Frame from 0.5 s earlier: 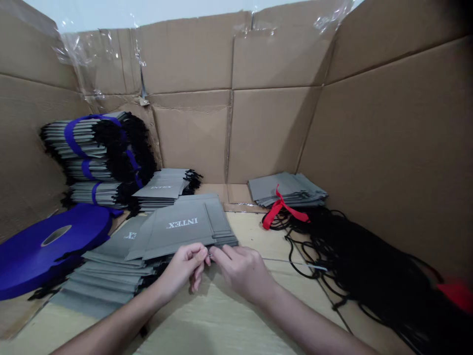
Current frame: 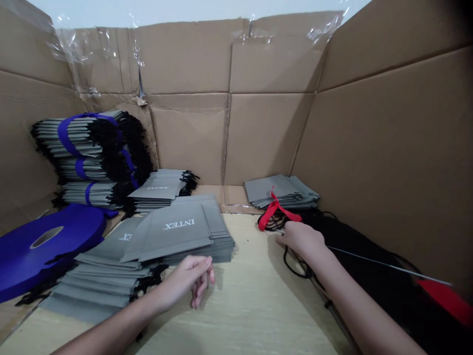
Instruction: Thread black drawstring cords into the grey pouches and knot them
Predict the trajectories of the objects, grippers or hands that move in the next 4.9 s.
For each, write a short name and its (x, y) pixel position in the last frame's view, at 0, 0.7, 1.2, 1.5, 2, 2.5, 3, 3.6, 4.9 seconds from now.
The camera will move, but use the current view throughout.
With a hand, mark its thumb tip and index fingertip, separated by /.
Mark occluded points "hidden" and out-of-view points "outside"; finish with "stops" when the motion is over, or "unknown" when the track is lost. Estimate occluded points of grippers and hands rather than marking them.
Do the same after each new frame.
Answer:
long metal threading needle: (364, 257) (288, 253) (261, 286) (276, 276) (299, 252) (273, 262) (267, 264) (269, 266) (288, 247)
black drawstring cord: (296, 271) (283, 249) (264, 257) (235, 282) (237, 269) (227, 282) (225, 283) (221, 283) (233, 265)
left hand: (213, 257)/(214, 281) (222, 273)/(226, 268) (231, 290)/(229, 277) (212, 252)/(221, 270) (203, 244)/(204, 243) (208, 250)/(208, 266) (211, 251)/(210, 262) (211, 256)/(210, 255) (209, 246)/(210, 231)
right hand: (281, 237)/(285, 235) (234, 233)/(240, 246) (214, 272)/(208, 280) (227, 250)/(222, 262) (247, 223)/(246, 227) (223, 245)/(222, 250) (220, 253)/(218, 254) (216, 260)/(218, 267) (238, 227)/(238, 229)

